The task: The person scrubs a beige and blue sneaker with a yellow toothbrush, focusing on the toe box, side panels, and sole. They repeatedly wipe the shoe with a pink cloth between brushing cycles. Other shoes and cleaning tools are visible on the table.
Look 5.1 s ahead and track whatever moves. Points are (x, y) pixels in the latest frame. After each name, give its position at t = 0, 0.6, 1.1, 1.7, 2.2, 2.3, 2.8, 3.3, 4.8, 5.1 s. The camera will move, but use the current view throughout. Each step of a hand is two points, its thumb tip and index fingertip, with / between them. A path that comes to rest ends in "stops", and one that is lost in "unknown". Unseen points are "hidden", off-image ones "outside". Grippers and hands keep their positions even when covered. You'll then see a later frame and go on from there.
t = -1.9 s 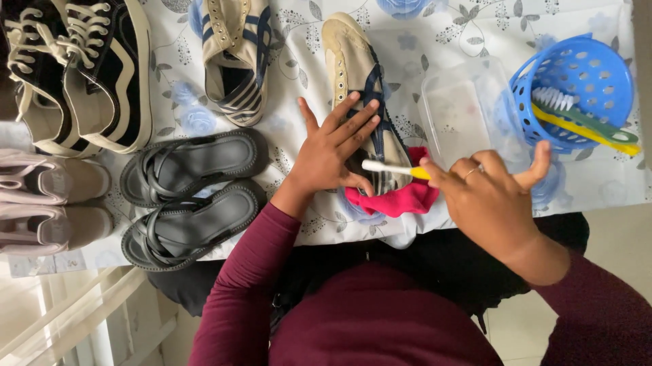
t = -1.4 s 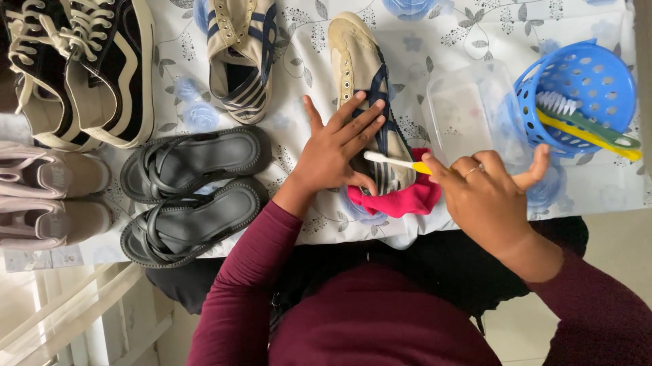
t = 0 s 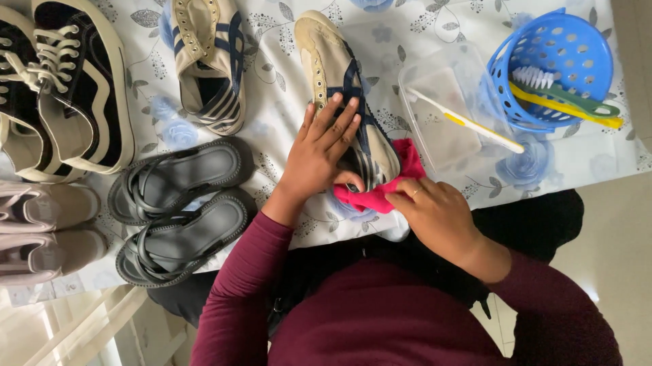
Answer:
beige and blue sneaker: (342, 94) (333, 87) (339, 89) (345, 93) (346, 95) (349, 96) (353, 92) (355, 89) (354, 84) (353, 83)
yellow and white toothbrush: (464, 122) (464, 122) (464, 122) (464, 122) (464, 122) (464, 122) (464, 122) (459, 122) (445, 145) (445, 146)
pink cloth: (387, 189) (360, 173) (374, 182) (396, 189) (394, 193) (394, 192) (386, 187) (402, 184) stops
left hand: (369, 194)/(363, 115) (356, 147)/(361, 115) (364, 186)/(360, 115) (367, 196)/(365, 114) (368, 201)/(364, 121) (371, 211)/(366, 133) (370, 154)/(360, 153) (391, 170)/(373, 156) (444, 189)/(419, 128) (439, 189)/(420, 127)
right hand: (398, 198)/(391, 197) (360, 165)/(356, 152) (374, 184)/(372, 181) (403, 197)/(391, 192) (403, 193)/(394, 186) (404, 194)/(398, 187) (390, 190)/(384, 179) (460, 142)/(466, 118) (461, 164)/(453, 144) (461, 165)/(457, 144)

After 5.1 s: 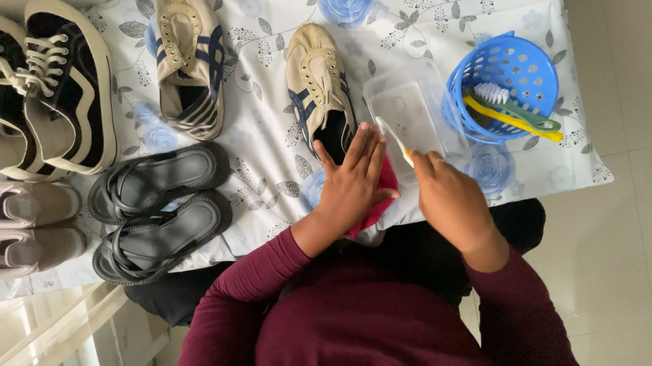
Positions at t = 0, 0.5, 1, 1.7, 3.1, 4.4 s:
yellow and white toothbrush: (409, 157) (433, 157) (402, 178) (382, 175) (382, 175) (387, 174)
left hand: (402, 197)/(383, 139) (363, 177)/(354, 146) (341, 160)/(328, 164) (338, 160)/(330, 166) (345, 174)/(331, 164) (323, 181)/(322, 164)
right hand: (421, 175)/(417, 155) (429, 169)/(425, 140) (413, 183)/(398, 168) (387, 167)/(376, 165) (385, 171)/(385, 170) (390, 173)/(390, 172)

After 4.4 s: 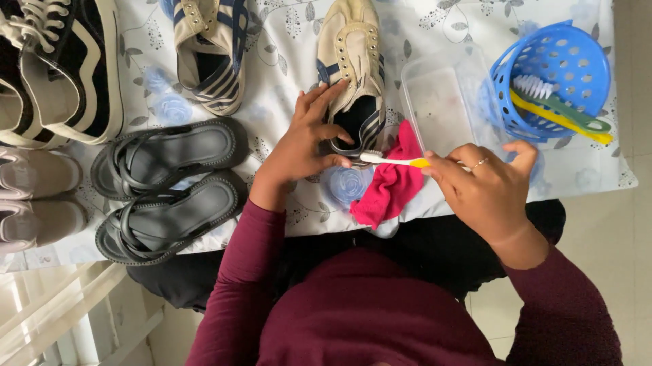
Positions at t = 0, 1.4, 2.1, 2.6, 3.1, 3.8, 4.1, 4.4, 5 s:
beige and blue sneaker: (351, 76) (354, 83) (355, 86) (354, 82) (352, 80) (353, 70) (356, 74) (365, 73) (373, 77)
yellow and white toothbrush: (420, 163) (392, 177) (403, 180) (393, 174) (393, 157) (345, 128) (375, 113) (399, 118) (397, 158)
left hand: (353, 166)/(350, 147) (363, 135)/(346, 131) (363, 133)/(347, 129) (363, 131)/(347, 130) (351, 129)/(354, 125) (324, 112)/(326, 85) (328, 107)/(317, 76) (367, 169)/(344, 88) (369, 175)/(336, 92)
right hand: (426, 162)/(428, 161) (400, 176)/(403, 176) (413, 178)/(419, 178) (402, 168)/(407, 173) (407, 152)/(405, 154) (348, 150)/(357, 133) (352, 127)/(355, 126) (378, 132)/(383, 131) (396, 173)/(398, 140)

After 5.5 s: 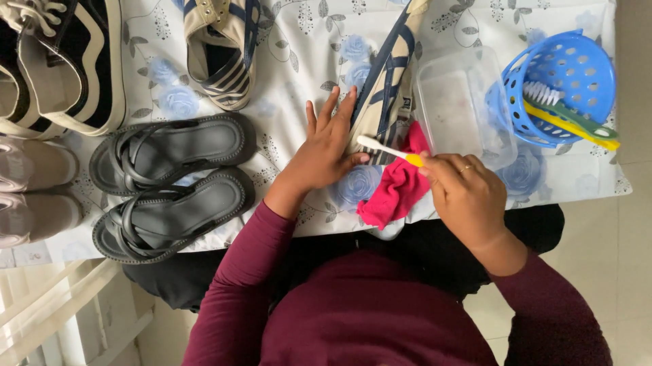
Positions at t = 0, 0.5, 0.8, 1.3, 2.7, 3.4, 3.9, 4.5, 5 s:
yellow and white toothbrush: (414, 160) (403, 166) (401, 168) (415, 155) (477, 128) (469, 147) (433, 170) (424, 152) (414, 161)
left hand: (372, 160)/(353, 92) (373, 173)/(349, 89) (370, 173)/(351, 88) (367, 172)/(367, 94) (381, 173)/(363, 99) (362, 165)/(368, 108) (354, 177)/(368, 108) (355, 173)/(368, 109) (357, 178)/(358, 95)
right hand: (425, 167)/(423, 162) (416, 172)/(412, 175) (413, 171)/(411, 172) (436, 158)/(425, 161) (493, 150)/(488, 126) (484, 164)/(474, 138) (437, 180)/(435, 168) (434, 155)/(432, 157) (432, 170)/(421, 171)

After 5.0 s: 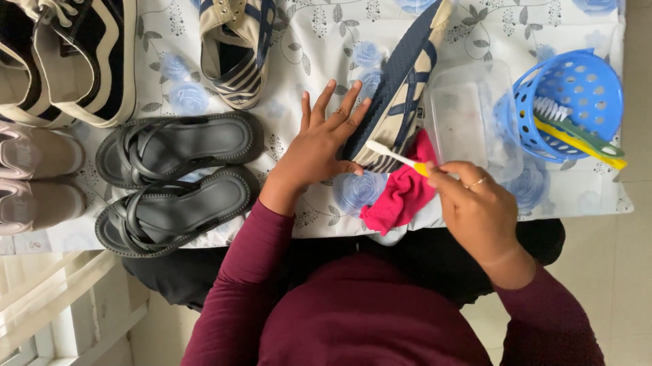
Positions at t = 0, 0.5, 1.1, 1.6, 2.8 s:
yellow and white toothbrush: (422, 169) (427, 163) (428, 161) (416, 176) (488, 144)
left hand: (364, 182)/(369, 101) (364, 182)/(372, 102) (362, 178)/(383, 114) (361, 179)/(386, 123) (377, 163)/(389, 122)
right hand: (439, 179)/(429, 179) (443, 175)/(434, 172) (448, 165)/(435, 168) (438, 179)/(424, 184) (503, 167)/(495, 141)

